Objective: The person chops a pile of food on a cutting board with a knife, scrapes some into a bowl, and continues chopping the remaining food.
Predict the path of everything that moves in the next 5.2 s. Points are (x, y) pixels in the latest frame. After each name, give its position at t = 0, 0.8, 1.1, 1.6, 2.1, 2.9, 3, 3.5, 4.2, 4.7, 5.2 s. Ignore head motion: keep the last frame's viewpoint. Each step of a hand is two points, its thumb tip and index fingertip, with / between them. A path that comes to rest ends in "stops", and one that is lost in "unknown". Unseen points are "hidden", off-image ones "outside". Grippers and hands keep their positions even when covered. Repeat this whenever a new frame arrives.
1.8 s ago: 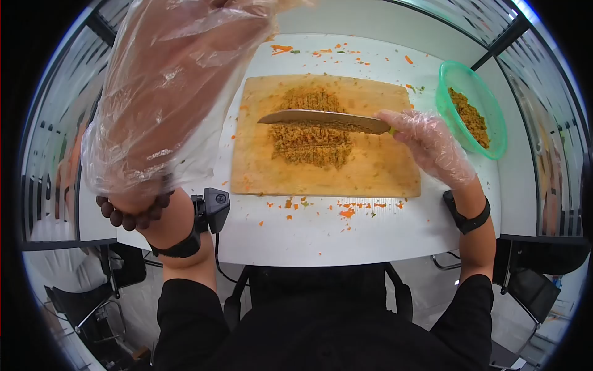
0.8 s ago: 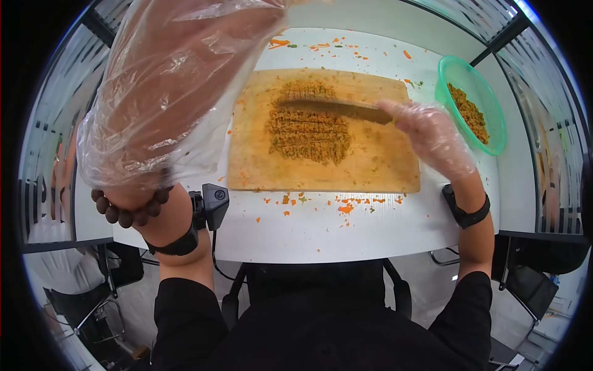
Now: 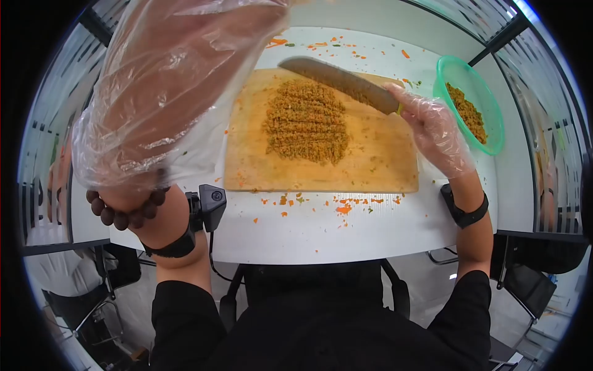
kitchen knife with green handle: (352, 85) (357, 96) (361, 84) (348, 103) (342, 116) (347, 102) (343, 111) (339, 121) (337, 125) (339, 119) (331, 122)
right hand: (408, 117)/(388, 91) (411, 118)/(393, 91) (412, 119)/(397, 93) (409, 124)/(386, 101) (406, 128)/(381, 106) (409, 128)/(382, 101) (408, 130)/(380, 104) (404, 135)/(377, 111) (404, 137)/(375, 112) (404, 137)/(376, 113) (401, 144)/(372, 119)

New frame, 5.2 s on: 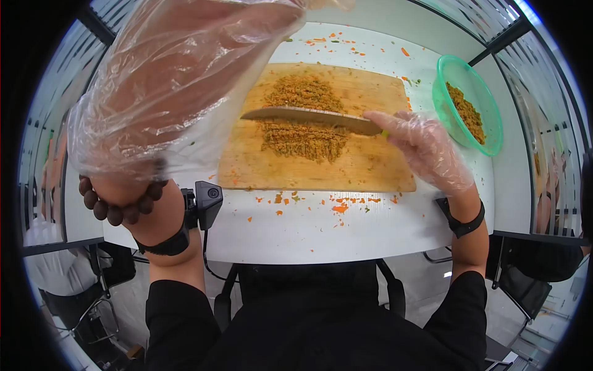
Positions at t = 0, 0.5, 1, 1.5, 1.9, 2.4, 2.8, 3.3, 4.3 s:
kitchen knife with green handle: (329, 119) (330, 121) (327, 138) (327, 144) (326, 173) (327, 146) (329, 133) (329, 125) (338, 113)
pile of minced vegetables: (305, 122) (305, 122) (305, 122) (305, 122) (305, 122) (305, 115) (305, 106) stops
left hand: (165, 182)/(140, 208) (167, 182)/(142, 209) (169, 182)/(143, 206) (171, 182)/(144, 211) (173, 186)/(147, 212) (173, 178)/(146, 199) (178, 177)/(158, 203) (172, 169)/(147, 196) (177, 175)/(152, 207)
right hand: (400, 142)/(371, 116) (400, 142)/(371, 115) (398, 147)/(368, 124) (394, 153)/(367, 131) (398, 161)/(364, 152) (396, 149)/(366, 133) (399, 143)/(369, 124) (396, 142)/(368, 116) (400, 137)/(377, 107)

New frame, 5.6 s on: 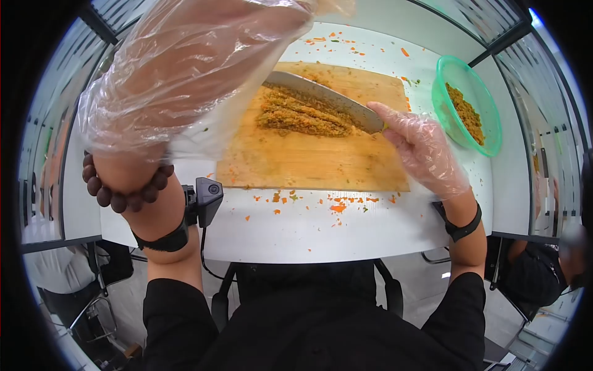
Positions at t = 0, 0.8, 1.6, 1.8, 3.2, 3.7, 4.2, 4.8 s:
kitchen knife with green handle: (335, 101) (327, 127) (333, 120) (330, 120) (335, 113) (340, 105) (344, 96) (341, 111)
left hand: (175, 166)/(144, 196) (176, 166)/(147, 195) (177, 163)/(158, 182) (177, 162)/(157, 179) (174, 159)/(158, 176) (176, 154)/(159, 177) (178, 160)/(153, 178) (154, 200)/(120, 199)
right hand: (392, 138)/(373, 109) (388, 146)/(366, 119) (387, 147)/(366, 121) (387, 145)/(368, 118) (397, 139)/(367, 109) (394, 138)/(367, 102) (395, 140)/(372, 102) (394, 147)/(376, 114)

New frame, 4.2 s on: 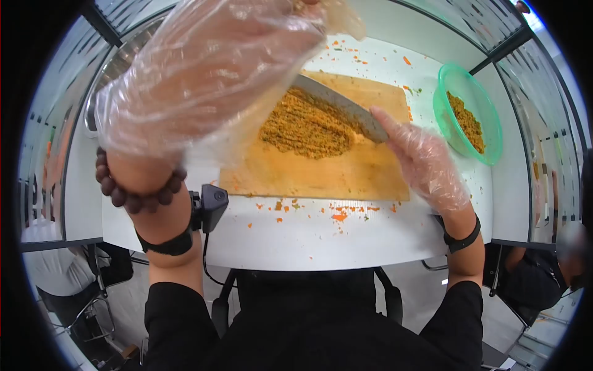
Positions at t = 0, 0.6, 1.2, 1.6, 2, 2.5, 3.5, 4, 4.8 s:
kitchen knife with green handle: (347, 107) (343, 121) (348, 117) (351, 114) (361, 104) (359, 99) (350, 114) (349, 105) (441, 49)
left hand: (181, 167)/(157, 185) (159, 209)/(126, 208) (361, 106)/(374, 53) (299, 81)/(301, 63) (295, 68)/(295, 60) (293, 70)/(288, 67) (277, 110)/(267, 93) (280, 77)/(280, 66) (419, 101)/(425, 77)
right hand: (396, 151)/(373, 113) (395, 157)/(377, 125) (401, 148)/(392, 109) (397, 151)/(385, 117) (406, 140)/(404, 116) (417, 135)/(409, 111) (412, 141)/(401, 118) (405, 133)/(404, 118) (460, 116)/(453, 101)

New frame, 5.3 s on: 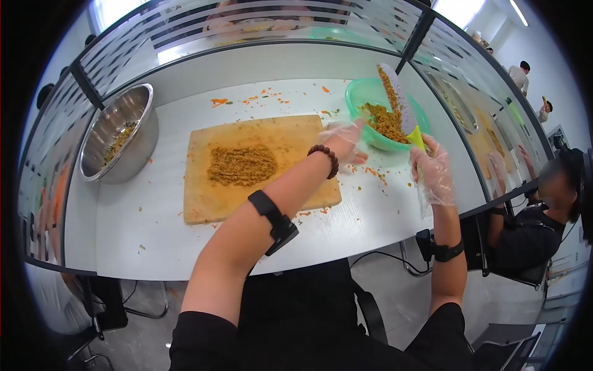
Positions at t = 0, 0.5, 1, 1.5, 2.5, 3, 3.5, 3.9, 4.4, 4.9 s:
kitchen knife with green handle: (402, 109) (418, 118) (393, 140) (283, 214) (322, 207) (348, 200) (312, 146) (283, 176) (311, 191) (352, 200)
green plastic bowl: (385, 114) (390, 124) (361, 137) (232, 194) (205, 204) (194, 203) (237, 192) (234, 195) (237, 197) (229, 199)
left hand: (366, 113)/(350, 129) (387, 155)/(377, 139) (335, 165)/(335, 174) (207, 257)/(206, 240) (179, 260)/(184, 249) (169, 264)/(175, 254) (197, 252)/(199, 231) (197, 254)/(195, 233) (197, 249)/(196, 231) (189, 252)/(190, 232)
right hand: (411, 148)/(413, 135) (430, 163)/(434, 139) (438, 187)/(429, 165) (375, 226)/(332, 213) (409, 225)/(365, 211) (423, 217)/(387, 205) (388, 209)/(365, 186) (351, 205)/(329, 176) (380, 215)/(355, 187) (419, 224)/(397, 197)

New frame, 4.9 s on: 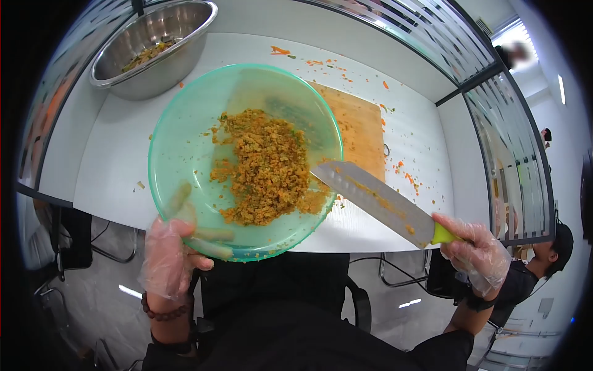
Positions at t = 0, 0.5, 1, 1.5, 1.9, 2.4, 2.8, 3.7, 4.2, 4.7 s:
kitchen knife with green handle: (389, 207) (437, 204) (501, 205) (423, 146) (347, 104) (344, 103) (327, 119) (306, 106) (324, 103) (312, 138)
green plastic bowl: (246, 162) (249, 154) (429, 146) (430, 130) stops
left hand: (185, 215)/(188, 189) (189, 223)/(194, 195) (427, 168)/(411, 165) (312, 114)/(319, 114) (232, 69)/(240, 71) (222, 79)/(232, 83) (234, 89)/(242, 89) (222, 67)/(230, 73) stops
right hand: (449, 250)/(435, 217) (470, 250)/(463, 220) (488, 260)/(492, 235) (436, 202)/(440, 180) (381, 135)/(381, 123) (376, 138)/(374, 125) (370, 142)/(368, 131) (349, 113)/(348, 106) (362, 125)/(364, 120) (352, 148)/(361, 149)

